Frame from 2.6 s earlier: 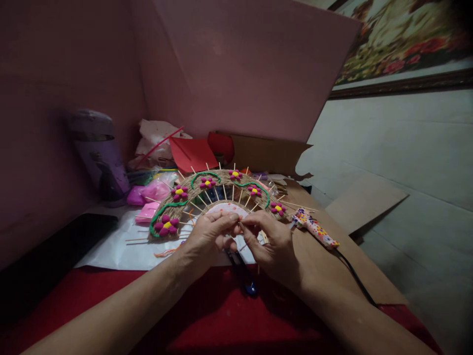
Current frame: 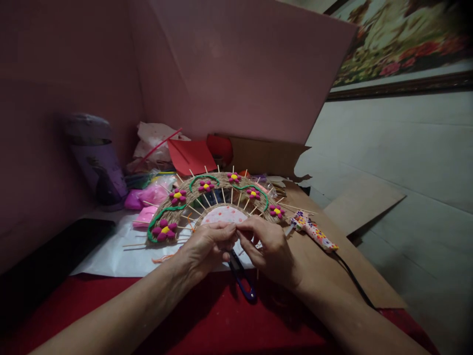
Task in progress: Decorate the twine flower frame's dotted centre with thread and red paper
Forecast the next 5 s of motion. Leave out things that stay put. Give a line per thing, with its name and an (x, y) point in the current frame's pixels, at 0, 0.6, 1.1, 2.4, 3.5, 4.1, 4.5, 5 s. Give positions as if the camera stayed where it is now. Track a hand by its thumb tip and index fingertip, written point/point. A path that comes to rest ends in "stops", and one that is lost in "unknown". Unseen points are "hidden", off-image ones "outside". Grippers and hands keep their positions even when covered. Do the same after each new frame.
floral hot glue gun: (312, 230) (312, 230) (312, 230) (301, 220) (330, 219) (313, 231) (283, 237) (284, 240)
small red paper strip with thread: (236, 228) (236, 225) (236, 222) (234, 214) (234, 214) (231, 207) (232, 209) (231, 213)
left hand: (240, 226)/(239, 232) (238, 225)/(239, 232) (237, 218)/(237, 226) (229, 221)/(230, 218) (231, 219)/(228, 218) (231, 213)/(232, 216) (231, 217)/(234, 219) (234, 219)/(232, 227)
right hand: (240, 235)/(236, 232) (243, 233)/(233, 230) (244, 229)/(236, 225) (297, 224)/(296, 224) (334, 230)/(339, 233) (304, 231)/(304, 258) (268, 242)/(289, 279) (268, 245)/(293, 286)

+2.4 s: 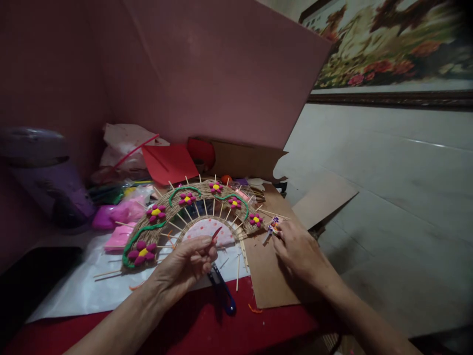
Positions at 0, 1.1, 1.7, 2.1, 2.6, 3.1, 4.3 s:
floral hot glue gun: (276, 228) (300, 226) (285, 245) (260, 255) (261, 257) (261, 259) (261, 269)
left hand: (211, 242)/(212, 239) (213, 240)/(210, 239) (213, 238)/(214, 239) (212, 245)/(215, 246) (216, 250)/(213, 255) stops
right hand: (273, 236)/(272, 235) (302, 240)/(306, 241) (278, 254)/(277, 276) (246, 274)/(264, 303) (246, 277)/(266, 311) (248, 280)/(259, 314) (247, 296)/(237, 275)

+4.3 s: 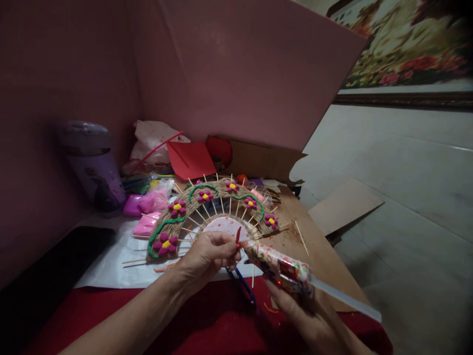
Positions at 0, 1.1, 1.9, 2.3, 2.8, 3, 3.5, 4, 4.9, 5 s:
floral hot glue gun: (281, 268) (272, 283) (272, 286) (273, 283) (268, 283) (268, 283) (303, 245) (294, 243) (302, 252) (302, 252)
right hand: (270, 291)/(259, 270) (268, 294)/(263, 278) (270, 293)/(264, 280) (269, 295)/(263, 276) (268, 298)/(262, 279) (268, 298)/(262, 277) (300, 261)/(291, 254) (299, 248)/(295, 235) (244, 243)/(243, 247) (244, 241)/(243, 247)

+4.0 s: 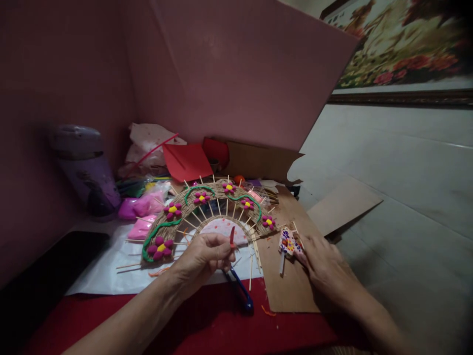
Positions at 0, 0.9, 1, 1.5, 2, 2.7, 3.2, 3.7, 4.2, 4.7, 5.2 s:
floral hot glue gun: (290, 244) (296, 253) stops
blue thread snips: (239, 290) (239, 290) (239, 290) (239, 290) (239, 290) (239, 290) (239, 290) (239, 290) (229, 273) (244, 267) (238, 240)
small red paper strip with thread: (232, 237) (234, 242) (235, 245) (234, 248) (234, 249) (232, 245) (235, 243) (238, 238) (223, 222) (214, 221) (225, 227)
left hand: (236, 245)/(231, 252) (237, 248)/(233, 256) (237, 247)/(234, 256) (235, 246)/(234, 252) (235, 245)/(232, 251) (234, 241)/(232, 250) (234, 243)/(233, 252) (234, 237)/(236, 243) (221, 223)/(222, 226) (214, 221)/(215, 221) (224, 231)/(227, 230)
right hand: (296, 248)/(291, 235) (238, 244)/(237, 249) (237, 242)/(237, 248) (239, 249)/(234, 251) (238, 255)/(230, 251) (238, 251)/(237, 240) (238, 247)/(238, 238) (251, 238)/(251, 230) (232, 286)/(234, 279) (258, 285)/(240, 266) (243, 250)/(234, 231)

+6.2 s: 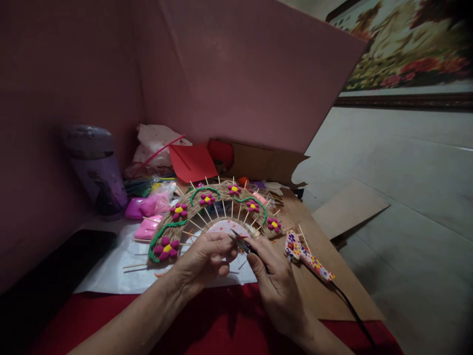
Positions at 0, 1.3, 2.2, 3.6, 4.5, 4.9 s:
blue thread snips: (244, 245) (241, 281) (248, 283) stops
small red paper strip with thread: (234, 238) (240, 241) (242, 246) (243, 250) stops
left hand: (237, 240)/(238, 246) (239, 242)/(239, 245) (242, 245)/(240, 250) (247, 250)/(242, 260) (246, 247)/(240, 257) (245, 246)/(241, 257)
right hand: (250, 257)/(238, 238) (251, 273)/(245, 269) (253, 261)/(244, 247) (251, 255)/(247, 246) stops

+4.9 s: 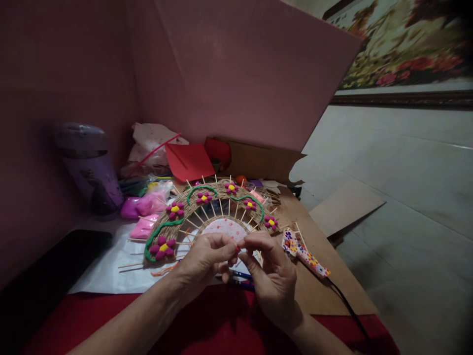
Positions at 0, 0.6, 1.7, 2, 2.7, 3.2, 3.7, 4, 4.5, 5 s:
small red paper strip with thread: (239, 248) hidden hidden hidden hidden hidden (230, 241) stops
wooden skewer: (301, 235) (301, 235) (299, 228) (311, 229) (281, 222) (258, 224) (280, 244) (281, 253) (282, 257) (281, 257)
left hand: (240, 244)/(236, 255) (228, 229)/(225, 233) (231, 234)/(226, 238) (232, 236)/(228, 239) (234, 238)/(229, 242) (237, 242)/(236, 247) (234, 240)/(230, 245) stops
right hand: (246, 252)/(245, 243) (248, 242)/(247, 239) (299, 233)/(302, 236) (302, 221)/(304, 228) (282, 214)/(284, 222) (247, 226)/(254, 228) (268, 246)/(268, 245) (265, 256)/(267, 253) (264, 258)/(265, 255) (260, 260)/(263, 255)

